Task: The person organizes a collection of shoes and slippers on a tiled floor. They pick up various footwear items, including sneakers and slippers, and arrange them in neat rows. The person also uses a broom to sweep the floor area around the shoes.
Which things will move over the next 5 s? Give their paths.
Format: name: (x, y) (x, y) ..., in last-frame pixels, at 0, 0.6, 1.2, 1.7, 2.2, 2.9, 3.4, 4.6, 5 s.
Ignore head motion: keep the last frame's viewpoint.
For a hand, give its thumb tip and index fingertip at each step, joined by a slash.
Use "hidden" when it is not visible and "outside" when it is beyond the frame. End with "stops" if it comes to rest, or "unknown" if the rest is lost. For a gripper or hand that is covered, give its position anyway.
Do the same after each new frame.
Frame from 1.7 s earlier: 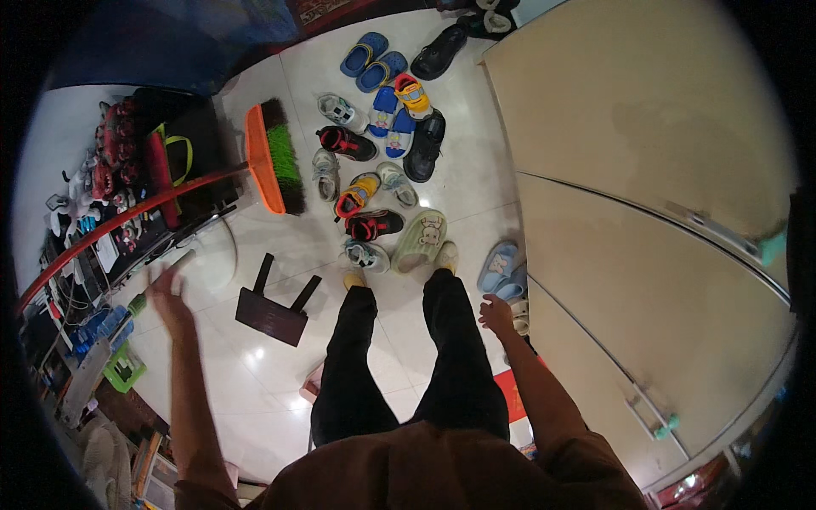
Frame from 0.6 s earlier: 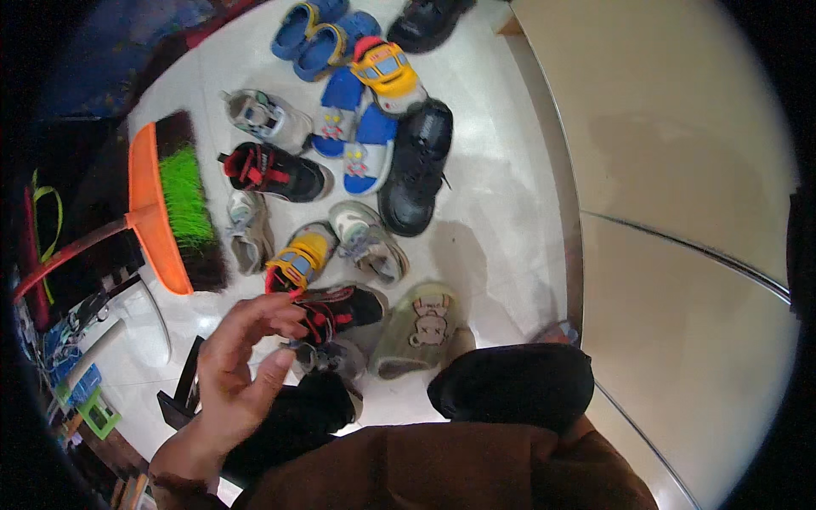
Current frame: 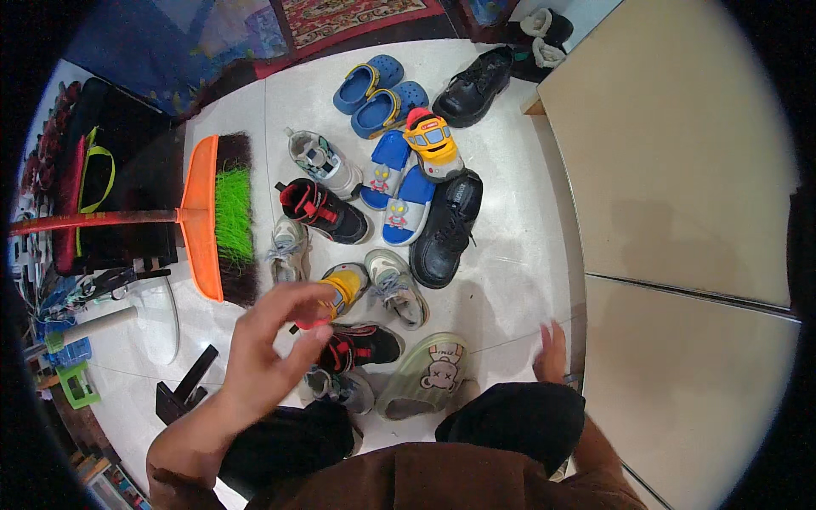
black leather shoe: (446, 229) (462, 247) (465, 289) (465, 289) (465, 289) (465, 289) (465, 289) (469, 284) (523, 300)
black leather shoe: (473, 87) (473, 87) (473, 87) (475, 92) (473, 98) (402, 218) (336, 220) (424, 257) (490, 280)
left hand: (328, 329)/(329, 293) (305, 283)/(296, 268) (342, 315)/(322, 283) (341, 311)/(320, 288) (340, 309)/(322, 285) (337, 304)/(319, 281) (399, 282)/(402, 223) (390, 266)/(425, 233) (473, 297)/(503, 272)
right hand: (545, 349)/(544, 325) (494, 247)/(493, 241) (486, 269)/(486, 270) (493, 103)/(494, 67) (496, 96)/(499, 72) (436, 193)/(432, 190) (390, 246)/(389, 223) (467, 334)/(475, 323) (507, 334)/(512, 341)

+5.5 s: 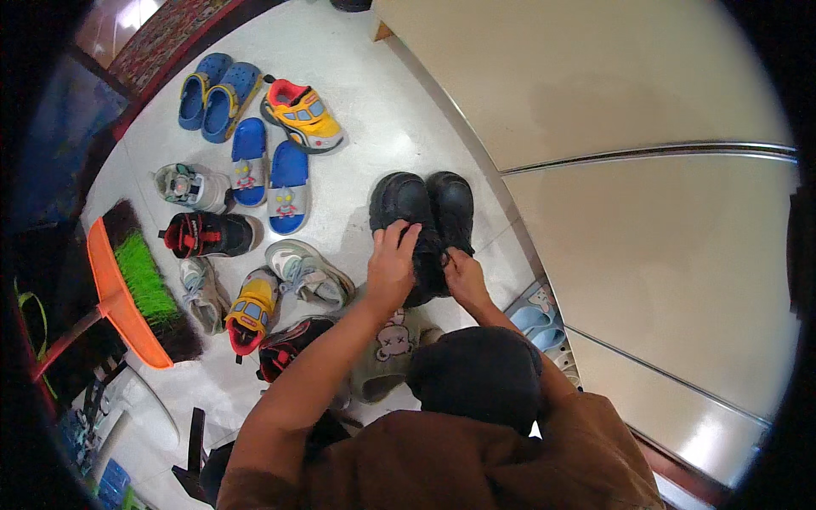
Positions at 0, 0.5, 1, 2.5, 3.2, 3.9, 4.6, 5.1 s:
black leather shoe: (451, 219) (483, 241) (499, 287) stops
black leather shoe: (405, 232) (439, 252) (502, 250) stops
pale green bear slipper: (386, 353) (386, 353) (386, 353) (375, 356) (387, 344) (429, 265) (408, 293) (416, 288)
white sneaker with navy and teal patches: (313, 395) (313, 395) (313, 395) (308, 391) (293, 390) (253, 382) stops
left hand: (405, 259)/(418, 226) (380, 251)/(384, 210) (376, 249)/(373, 215) (283, 406)/(271, 390) (295, 415)/(292, 408) (245, 405)/(237, 394) (235, 332)/(224, 317) (229, 310)/(228, 301)
right hand: (444, 261)/(445, 255) (469, 285)/(473, 270) (529, 273)/(533, 273) (411, 362)/(385, 364) (425, 346)/(402, 343) (480, 292)/(476, 278) (443, 320)/(440, 309) (444, 309)/(433, 302)

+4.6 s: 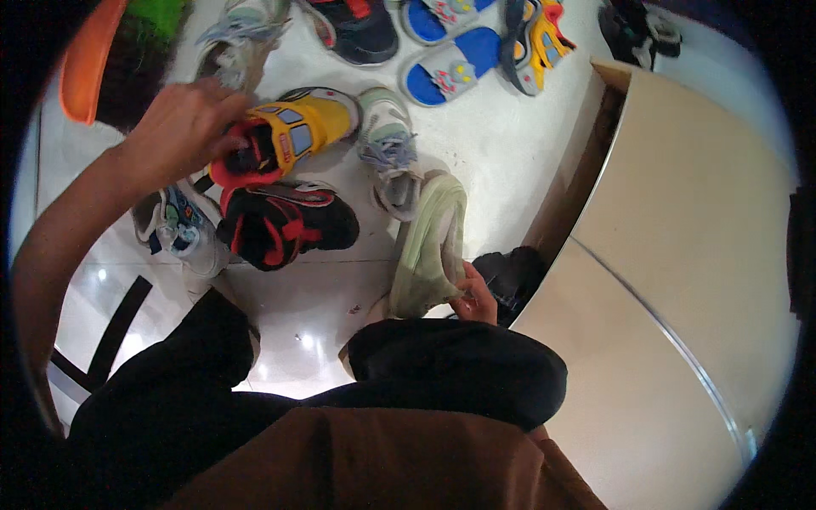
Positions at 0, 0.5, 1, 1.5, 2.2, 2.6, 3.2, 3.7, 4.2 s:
pale green bear slipper: (430, 246) (428, 243) (432, 247) (427, 244) (459, 252) (446, 230) (514, 195) (493, 200) (501, 209)
yellow bus sneaker: (288, 135) (285, 125) (293, 124) (292, 126) (231, 89) (237, 94) (268, 118) (286, 127) (287, 127)
left hand: (229, 141)/(235, 109) (239, 104)/(249, 90) (241, 100)/(252, 83) (243, 105)/(248, 96) (197, 75)/(200, 70) (208, 87)/(205, 77) (220, 119)/(242, 84) (228, 129)/(237, 105) (230, 124)/(234, 106)
right hand: (446, 295)/(452, 284) (445, 284)/(443, 270) (446, 282)/(442, 266) (435, 281)/(433, 268) (399, 302)/(438, 267) (401, 290)/(430, 257) (515, 263)/(524, 248) (525, 237)/(524, 230) (472, 256)/(477, 234)

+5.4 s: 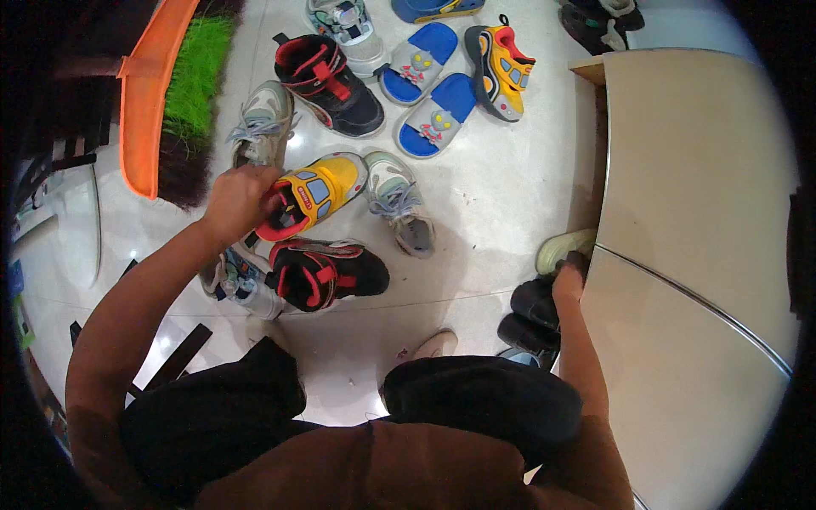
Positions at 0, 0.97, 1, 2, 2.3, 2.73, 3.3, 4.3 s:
pale green bear slipper: (565, 251) (482, 290) stops
black and red sneaker: (328, 273) (328, 273) (328, 273) (454, 219) (519, 171) (509, 169) (509, 164) (568, 112)
black and red sneaker: (328, 85) (328, 85) (328, 85) (328, 90) (361, 95) (487, 193) (475, 188) (546, 143)
white sneaker with navy and teal patches: (242, 280) (241, 276) (240, 275) (228, 262) stops
left hand: (273, 199)/(273, 182) (230, 281)/(221, 265) (231, 283)/(223, 266) (294, 101)/(300, 71) (330, 113)/(343, 85) (478, 204)/(489, 189) (473, 230)/(476, 224) (358, 246)/(365, 233)
right hand: (561, 273)/(563, 271) (459, 327)/(452, 316) (451, 322)/(442, 308) (483, 250)/(485, 230) (530, 190)/(539, 177) (521, 185)/(520, 177) (490, 180)/(492, 180) (567, 135)/(569, 132)

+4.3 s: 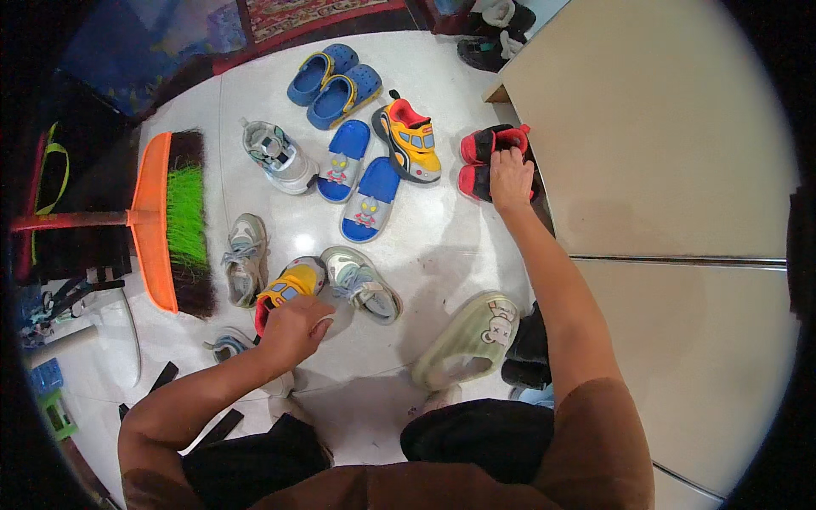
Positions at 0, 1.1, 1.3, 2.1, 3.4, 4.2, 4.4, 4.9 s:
black and red sneaker: (495, 144) (513, 168) (512, 167) (503, 137) (479, 129) (526, 225) stops
black and red sneaker: (485, 182) (512, 207) (513, 204) (504, 165) (500, 164) (523, 259) (530, 254) hidden
right hand: (498, 167)/(500, 163) (510, 216)/(519, 191) (500, 222)/(521, 184) (502, 166)/(524, 146) (488, 163)/(498, 147) (524, 258)/(541, 249) (534, 253)/(549, 242) (536, 225)/(553, 230)

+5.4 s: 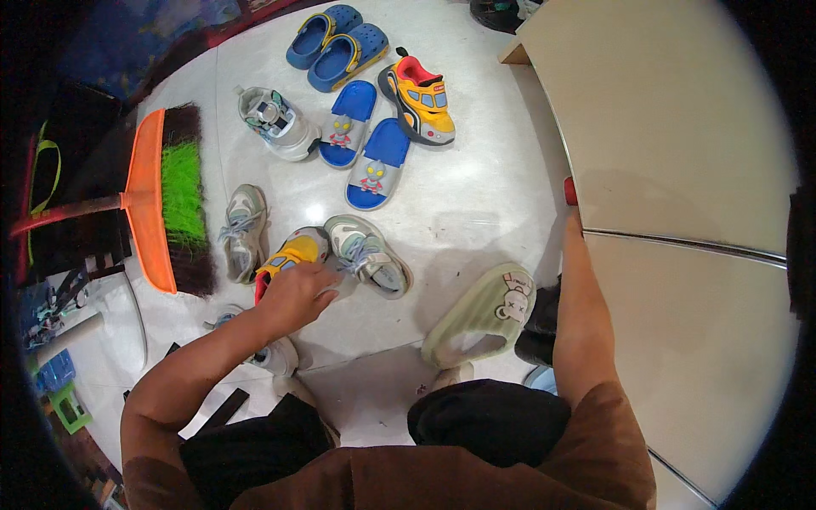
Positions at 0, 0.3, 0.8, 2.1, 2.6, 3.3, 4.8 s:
black and red sneaker: (571, 190) (564, 181) (563, 171) stops
yellow bus sneaker: (292, 258) (292, 258) (292, 258) (297, 265) (305, 259) (318, 241) (441, 239)
yellow bus sneaker: (417, 99) (417, 99) (417, 99) (417, 99) (417, 99) (420, 105) (463, 183)
white and green laced sneaker: (367, 256) (367, 256) (367, 256) (358, 260) (349, 277) stops
left hand: (334, 297)/(336, 281) (336, 297)/(338, 283) (339, 300)/(343, 285) (273, 312)/(265, 301) (281, 312)/(286, 302) (258, 285)/(275, 272) (307, 326)/(317, 305)
right hand: (577, 198)/(592, 201) (573, 200)/(590, 199) (552, 209)/(568, 188) (401, 267)/(402, 247) (401, 250)/(396, 232) (431, 124)/(432, 119) (462, 211)/(458, 193)

